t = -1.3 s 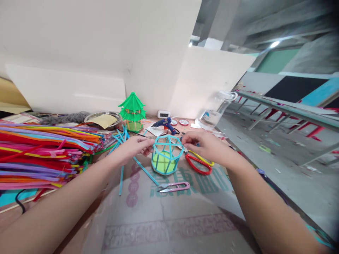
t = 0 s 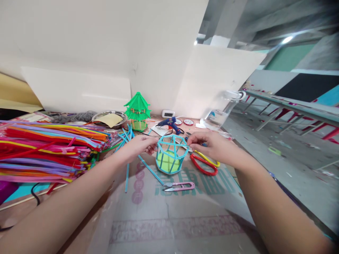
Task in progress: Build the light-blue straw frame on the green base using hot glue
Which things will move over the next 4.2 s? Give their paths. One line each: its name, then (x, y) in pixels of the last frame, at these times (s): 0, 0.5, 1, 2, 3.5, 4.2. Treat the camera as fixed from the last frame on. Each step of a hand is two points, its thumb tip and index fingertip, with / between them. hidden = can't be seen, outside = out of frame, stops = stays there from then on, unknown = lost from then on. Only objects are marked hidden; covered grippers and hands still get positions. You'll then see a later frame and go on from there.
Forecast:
light-blue straw: (173, 144) (172, 142) (172, 142) (172, 144) (173, 135) (181, 153)
left hand: (163, 139)/(158, 147) (163, 139)/(158, 147) (162, 139)/(158, 147) (162, 142)/(159, 149) (166, 138)/(171, 132) (183, 154)/(188, 150)

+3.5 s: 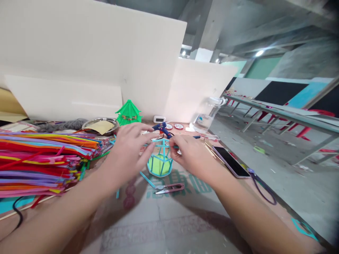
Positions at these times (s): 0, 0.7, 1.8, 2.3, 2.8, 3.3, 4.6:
red and yellow handled scissors: hidden hidden (193, 154) (180, 148) (178, 148) (175, 147) (189, 158)
light-blue straw: (160, 140) (167, 155) (145, 114) (146, 115) (150, 137) (150, 134) (133, 127)
left hand: (154, 143)/(159, 137) (168, 156)/(173, 152) (143, 121)/(140, 126) (142, 122)/(143, 127) (154, 135)/(152, 139) (153, 134)/(155, 135) (134, 136)/(135, 135)
right hand: (175, 147)/(172, 148) (175, 145)/(172, 148) (189, 153)/(186, 149) (170, 158)/(166, 141) unknown

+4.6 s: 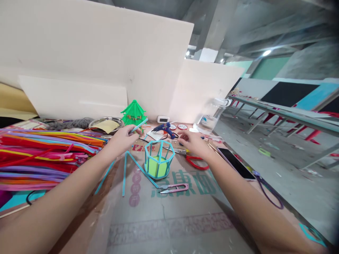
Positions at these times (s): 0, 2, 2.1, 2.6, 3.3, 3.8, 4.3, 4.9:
light-blue straw frame with green base: (158, 160) (156, 156) stops
dark-blue hot glue gun: (164, 128) (176, 133) (176, 133) (169, 137) (173, 140) stops
light-blue straw: (139, 126) (138, 169) stops
left hand: (139, 135)/(140, 135) (142, 156)/(146, 158) (142, 156)/(145, 158) (142, 156)/(144, 161) (142, 156)/(143, 163) (142, 156)/(144, 161) (143, 156)/(144, 162) (142, 156)/(142, 163)
right hand: (178, 138)/(177, 134) (172, 142)/(175, 148) (171, 142)/(173, 148) (164, 145)/(173, 150) (166, 149)/(173, 153) (166, 149)/(171, 151) (165, 148)/(173, 150) (168, 147)/(173, 152)

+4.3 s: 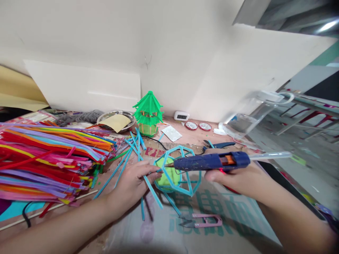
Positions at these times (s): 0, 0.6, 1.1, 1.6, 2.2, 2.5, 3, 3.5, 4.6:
light-blue straw frame with green base: (177, 171) (177, 170) (177, 171) (172, 168) (170, 168) (171, 168) (172, 165) (179, 166) (179, 166)
dark-blue hot glue gun: (211, 162) (212, 161) (210, 164) (250, 150) (245, 158) (243, 161) (193, 124) (184, 128) (186, 128)
light-blue straw: (153, 191) (152, 189) (152, 191) (148, 184) (145, 187) (147, 184) (153, 171) (141, 153) (171, 150)
left hand: (159, 173)/(160, 181) (158, 172)/(158, 181) (158, 173)/(160, 179) (155, 169)/(158, 171) (153, 171)/(156, 172) (156, 171)/(157, 174) (157, 170)/(157, 164) (133, 147)/(132, 158) (175, 152)/(174, 154)
right hand: (197, 173)/(210, 178) (202, 172)/(207, 177) (198, 175)/(197, 175) (247, 161)/(234, 164) unknown

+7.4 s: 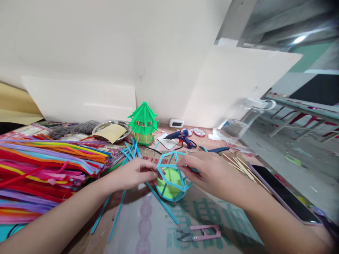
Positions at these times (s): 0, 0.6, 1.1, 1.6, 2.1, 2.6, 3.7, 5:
light-blue straw frame with green base: (173, 176) (173, 176) (173, 176) (173, 176) (175, 177) (176, 177) (179, 180) (179, 180)
light-blue straw: (168, 166) (169, 168) (168, 168) (168, 167) (171, 166) (171, 166) (177, 167) (168, 169)
left hand: (160, 177)/(165, 180) (161, 165)/(164, 179) (163, 164)/(163, 177) (162, 165)/(163, 177) (156, 156)/(164, 176) (159, 186)/(158, 178) (181, 171)/(182, 166) (155, 162)/(155, 154)
right hand: (184, 167)/(182, 171) (183, 168)/(177, 170) (182, 167)/(175, 168) (182, 167)/(173, 167) (186, 167)/(181, 164) (201, 145)/(202, 147) (203, 159)/(201, 159) (199, 167)/(192, 164)

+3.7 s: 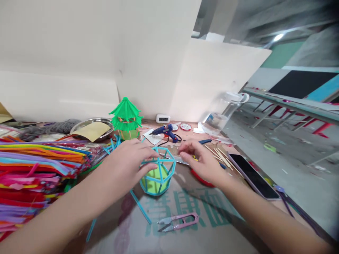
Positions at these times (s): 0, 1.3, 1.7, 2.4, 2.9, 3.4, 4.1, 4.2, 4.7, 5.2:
light-blue straw frame with green base: (157, 171) (157, 171) (147, 173) (148, 172) (151, 172) (155, 172) (152, 173) stops
light-blue straw: (154, 160) (146, 163) (145, 163) (146, 164) (147, 163) (149, 164) (156, 164) (156, 164) (155, 163) (146, 163)
left hand: (157, 164)/(159, 159) (132, 157)/(134, 149) (131, 171)/(141, 169) (135, 171)/(138, 174) (136, 159)/(135, 169) (150, 164)/(150, 163) (149, 163)/(149, 165) (149, 162)/(149, 165) (149, 161)/(150, 165) (134, 150)/(137, 149)
right hand: (180, 151)/(179, 151) (174, 159)/(168, 156) (160, 163)/(154, 162) (160, 163)/(157, 163) (171, 155)/(168, 152) (169, 165)/(166, 168) (171, 166)/(167, 171) (171, 167)/(167, 171) (176, 163)/(173, 164) (175, 166)/(168, 168)

